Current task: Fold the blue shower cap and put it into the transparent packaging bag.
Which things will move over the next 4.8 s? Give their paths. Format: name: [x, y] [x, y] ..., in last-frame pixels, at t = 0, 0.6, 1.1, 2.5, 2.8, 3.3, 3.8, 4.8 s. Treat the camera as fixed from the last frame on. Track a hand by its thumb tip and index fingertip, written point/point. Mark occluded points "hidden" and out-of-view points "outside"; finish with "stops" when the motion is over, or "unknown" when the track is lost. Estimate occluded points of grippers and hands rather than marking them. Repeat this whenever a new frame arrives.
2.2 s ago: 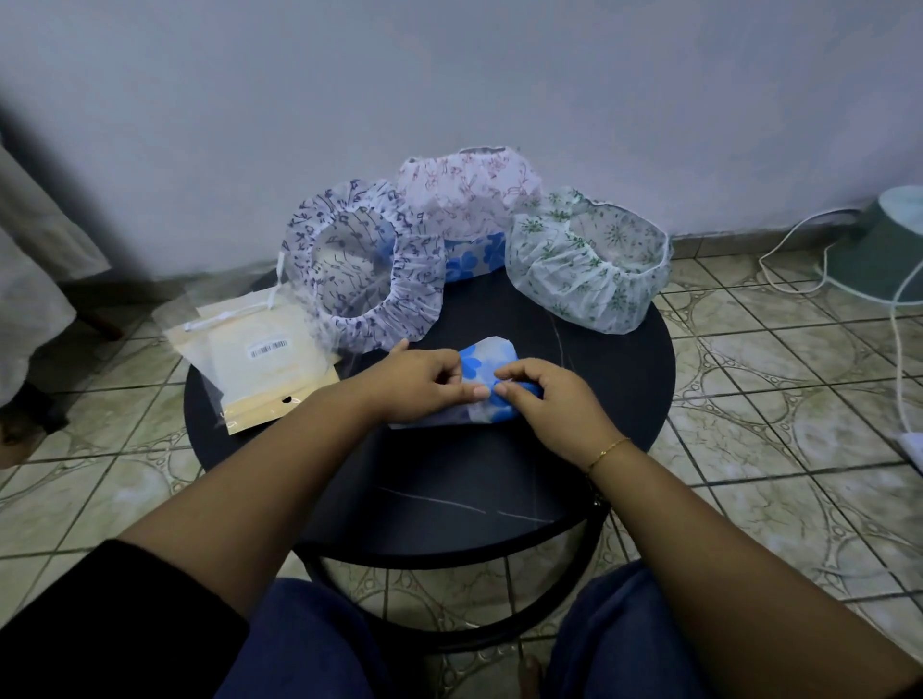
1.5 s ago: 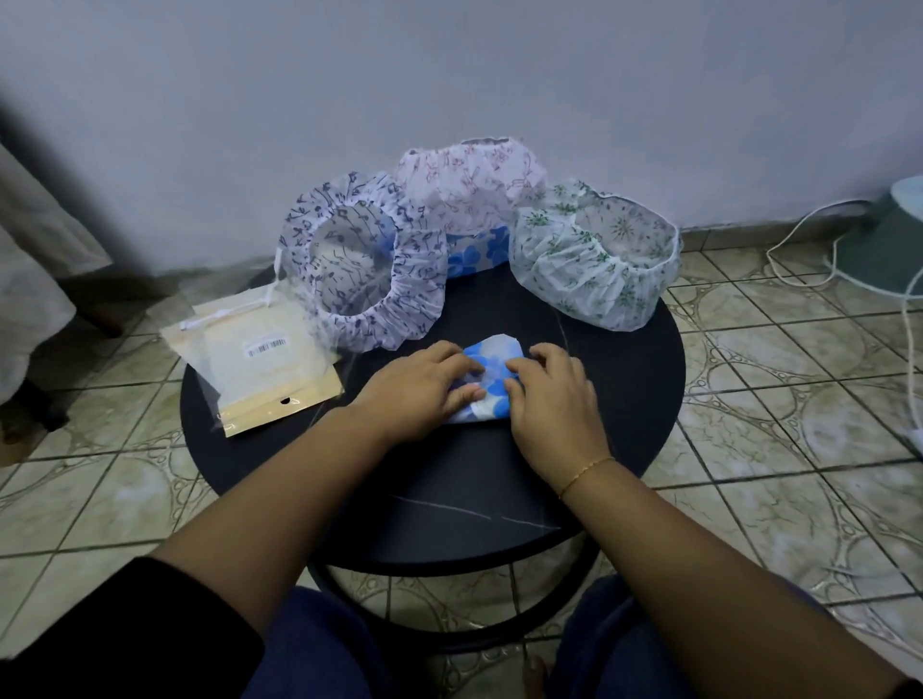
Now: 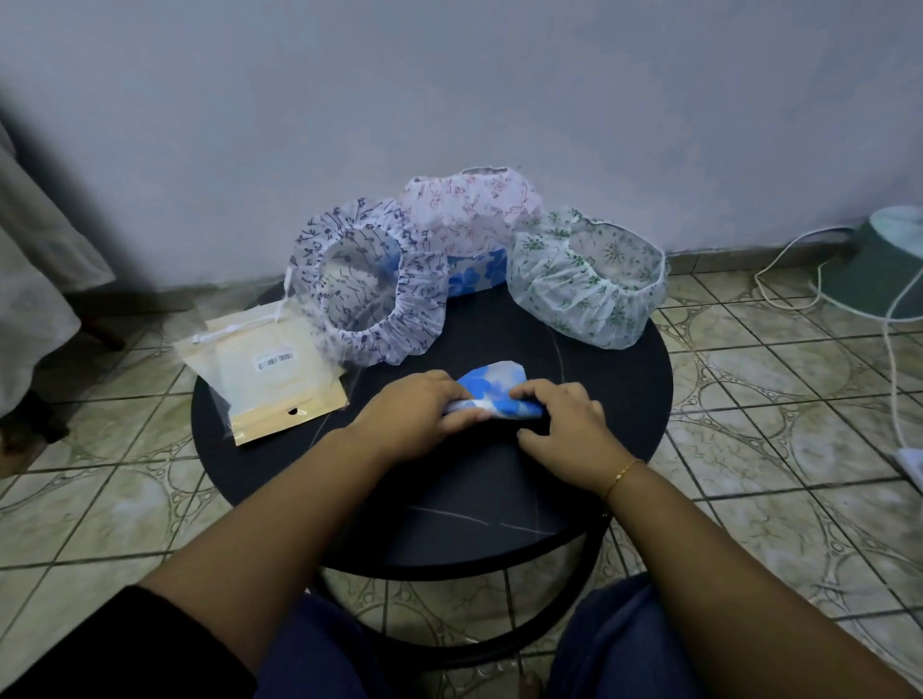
blue floral shower cap: [490, 393] [484, 393] [486, 393] [473, 417] [458, 394] [425, 431] [392, 434] [361, 420]
left hand: [488, 413]/[476, 403] [485, 397]/[464, 398] [479, 391]/[471, 377] [488, 368]/[487, 394] [441, 356]/[455, 365] [397, 418]/[401, 415] [369, 407]/[384, 418] [236, 361]/[214, 382]
right hand: [517, 432]/[506, 395] [504, 373]/[512, 391] [494, 363]/[523, 375] [500, 359]/[508, 351] [451, 416]/[449, 389] [436, 448]/[426, 432] [370, 453]/[378, 450] [337, 430]/[343, 427]

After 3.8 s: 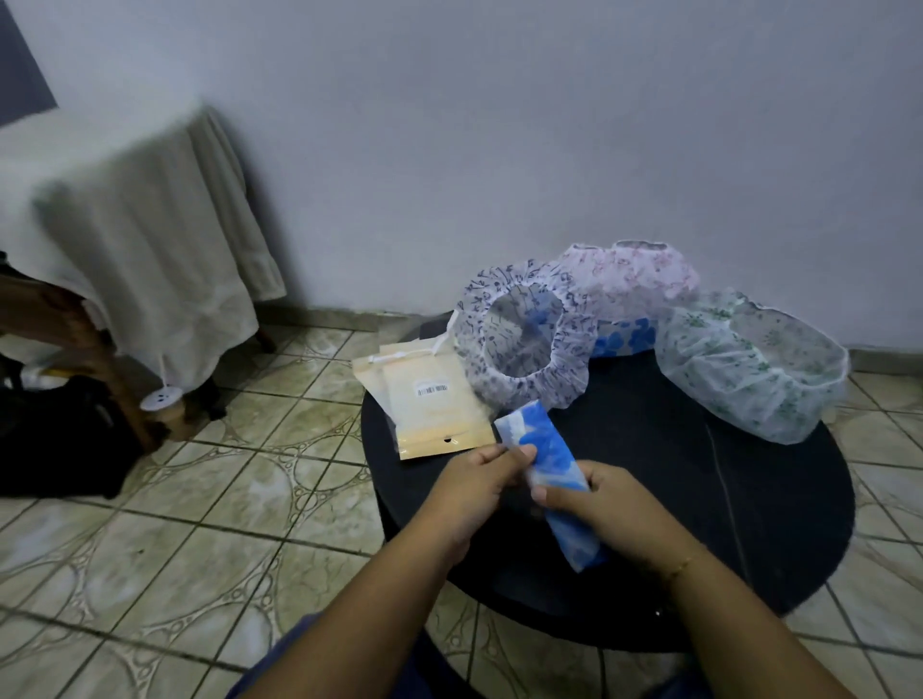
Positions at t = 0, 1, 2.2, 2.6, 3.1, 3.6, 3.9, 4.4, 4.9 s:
blue floral shower cap: [552, 480] [524, 460] [594, 478] [695, 486] [776, 513] [763, 529] [739, 561] [746, 563] [726, 552]
transparent packaging bag: hidden [398, 387] [389, 354] [579, 386] [648, 458] [648, 457] [642, 439] [648, 447] [634, 449]
left hand: [535, 450]/[547, 463] [404, 383]/[379, 398] [389, 398]/[384, 394] [559, 408]/[550, 393] [655, 491]/[633, 452] [645, 503]/[656, 501] [647, 503]/[658, 481] [658, 522]/[670, 473] [658, 523]/[669, 474]
right hand: [530, 493]/[535, 493] [501, 465]/[505, 463] [569, 476]/[568, 473] [666, 477]/[665, 485] [740, 497]/[747, 509] [732, 509]/[716, 524] [709, 545]/[692, 573] [714, 559]/[712, 587] [680, 520]/[678, 558]

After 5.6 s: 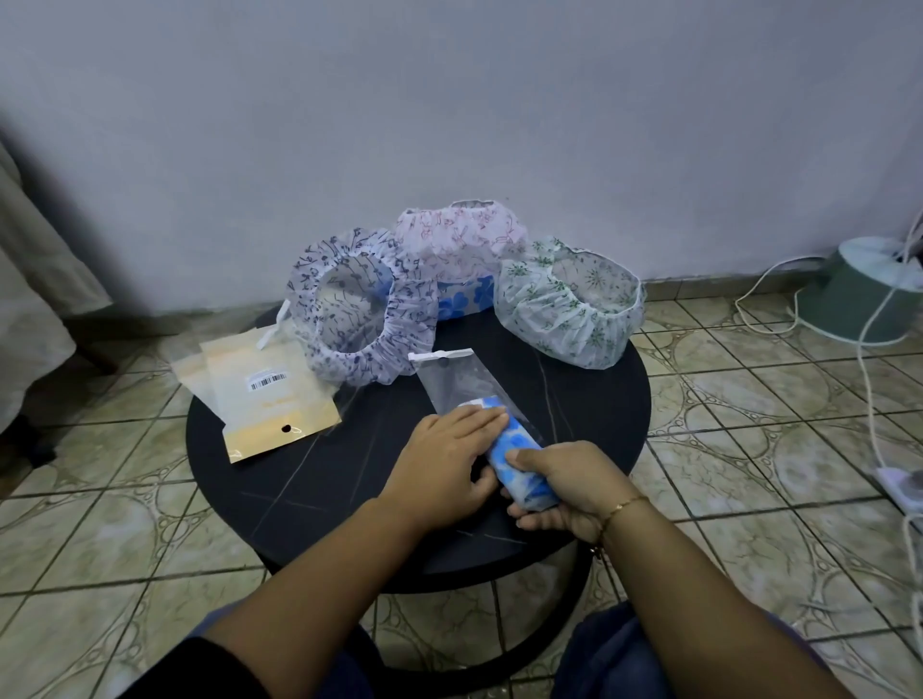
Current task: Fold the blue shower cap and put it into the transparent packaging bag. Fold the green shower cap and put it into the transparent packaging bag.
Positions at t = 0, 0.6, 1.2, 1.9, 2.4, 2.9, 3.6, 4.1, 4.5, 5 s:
blue floral shower cap: [516, 454] [514, 453] [476, 394] [491, 398] [496, 402] [490, 398] [488, 402] [502, 393] [517, 388] [523, 370]
transparent packaging bag: [470, 406] [467, 407] [469, 399] [484, 407] [491, 405] [486, 398] [482, 402] [497, 394] [510, 389] [518, 380]
left hand: [492, 465]/[504, 423] [489, 465]/[503, 421] [492, 464]/[504, 413] [485, 466]/[508, 434] [511, 475]/[501, 437] [479, 453]/[489, 433] [474, 438]/[463, 449] [478, 403]/[469, 439] [532, 432]/[517, 379] [535, 392]/[522, 368]
right hand: [500, 455]/[505, 474] [537, 501]/[516, 456] [506, 450]/[506, 448] [546, 453]/[511, 415] [533, 457]/[518, 447] [521, 445]/[507, 436] [509, 426]/[522, 437] [550, 381]/[547, 416] [547, 436]/[542, 399] [576, 342]/[569, 310]

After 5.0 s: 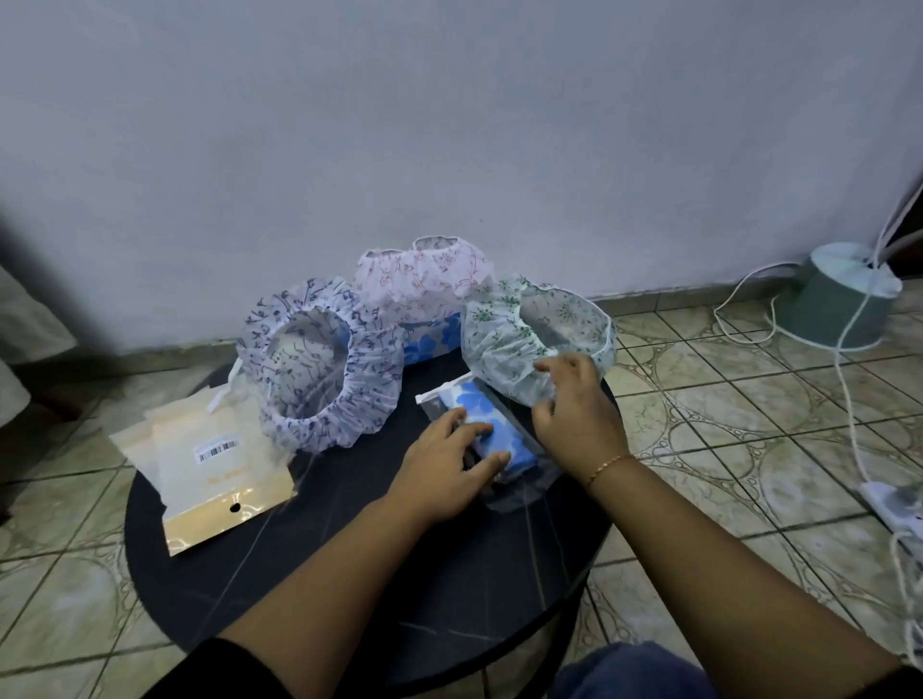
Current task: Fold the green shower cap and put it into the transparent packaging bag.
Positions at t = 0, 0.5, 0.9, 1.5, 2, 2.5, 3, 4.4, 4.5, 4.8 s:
blue floral shower cap: [490, 425] [494, 416] [504, 439] [495, 438] [537, 385] [554, 376] [552, 387] stops
transparent packaging bag: [486, 437] [490, 424] [502, 443] [491, 442] [524, 410] [555, 379] [549, 393] stops
green floral shower cap: [538, 339] [549, 342] [548, 340] [540, 355] [502, 426] [459, 459] [441, 475] [439, 508] [446, 506] [452, 510]
left hand: [504, 451]/[491, 420] [505, 435]/[490, 404] [512, 349]/[475, 353] [488, 355]/[489, 367] [407, 439]/[416, 437] [358, 482]/[362, 481] [345, 473]/[313, 447] [477, 510]/[424, 458] [497, 517]/[458, 451] [515, 541]/[490, 463]
right hand: [544, 396]/[536, 360] [531, 405]/[532, 352] [540, 390]/[555, 340] [479, 468]/[497, 454] [548, 474]/[574, 432] [545, 429]/[572, 378] [509, 427]/[537, 415] [560, 469]/[574, 470] [552, 473]/[563, 484] [548, 461]/[566, 466]

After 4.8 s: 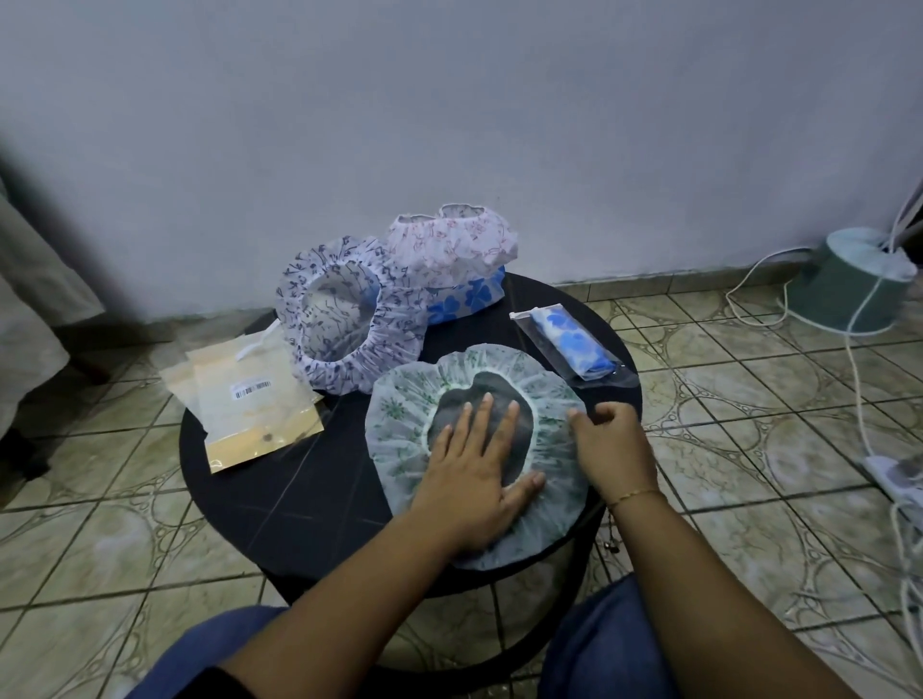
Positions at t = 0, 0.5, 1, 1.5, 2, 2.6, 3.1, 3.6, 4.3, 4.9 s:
green floral shower cap: [477, 451] [479, 452] [478, 455] [484, 472] [495, 476] [491, 474] [486, 464] [487, 465] [481, 461] [487, 455]
left hand: [540, 469]/[518, 399] [525, 514]/[526, 426] [449, 397]/[446, 364] [454, 396]/[444, 366] [467, 411]/[465, 373] [436, 411]/[431, 389] [459, 452]/[436, 403] [521, 486]/[477, 419] [347, 448]/[365, 419] [345, 447]/[365, 424]
right hand: [571, 403]/[587, 411] [570, 412]/[602, 399] [499, 378]/[502, 341] [484, 392]/[499, 378] [488, 399]/[492, 366] [512, 416]/[514, 389] [506, 422]/[517, 388] [588, 422]/[604, 411] [426, 472]/[420, 460] [366, 514]/[357, 479]

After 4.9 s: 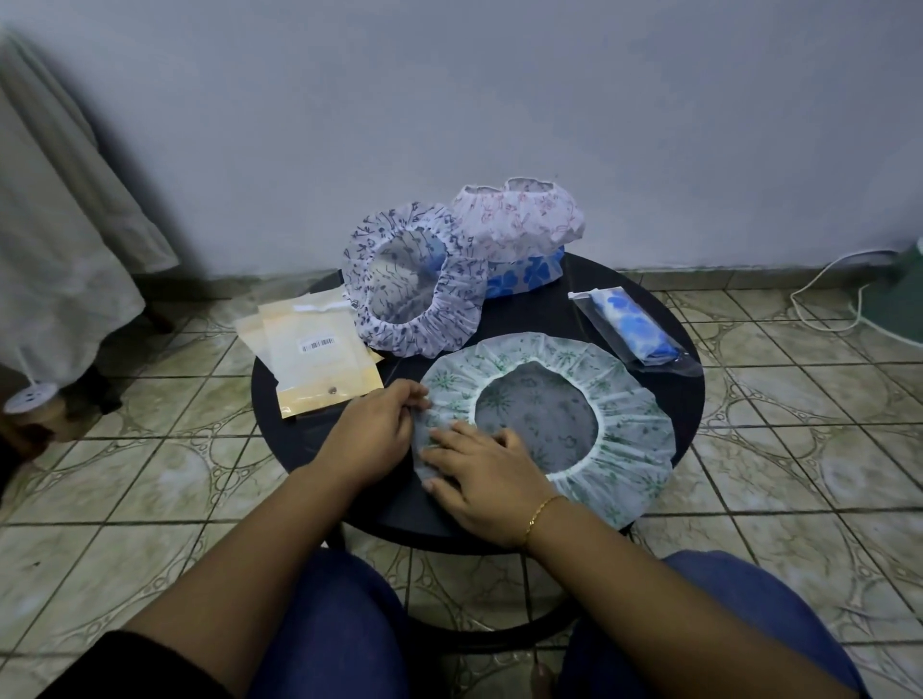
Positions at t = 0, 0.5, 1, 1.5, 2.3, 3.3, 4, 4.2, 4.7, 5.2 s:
green floral shower cap: [544, 429] [530, 432] [537, 434] [537, 440] [535, 421] [520, 425] [521, 414] stops
left hand: [405, 407]/[424, 388] [560, 458]/[521, 377] [569, 492]/[526, 385] [586, 481]/[555, 350] [579, 454]/[555, 359] [520, 480]/[502, 389] [519, 480]/[502, 376] [498, 492]/[475, 379] [504, 489]/[454, 356] [504, 457]/[467, 380]
right hand: [425, 472]/[416, 439] [594, 389]/[616, 363] [643, 405]/[673, 404] [643, 397]/[670, 388] [611, 364]/[592, 344] [524, 381]/[524, 352] [488, 393]/[496, 361] [484, 399]/[495, 364] [468, 401]/[482, 365] [509, 407]/[501, 373]

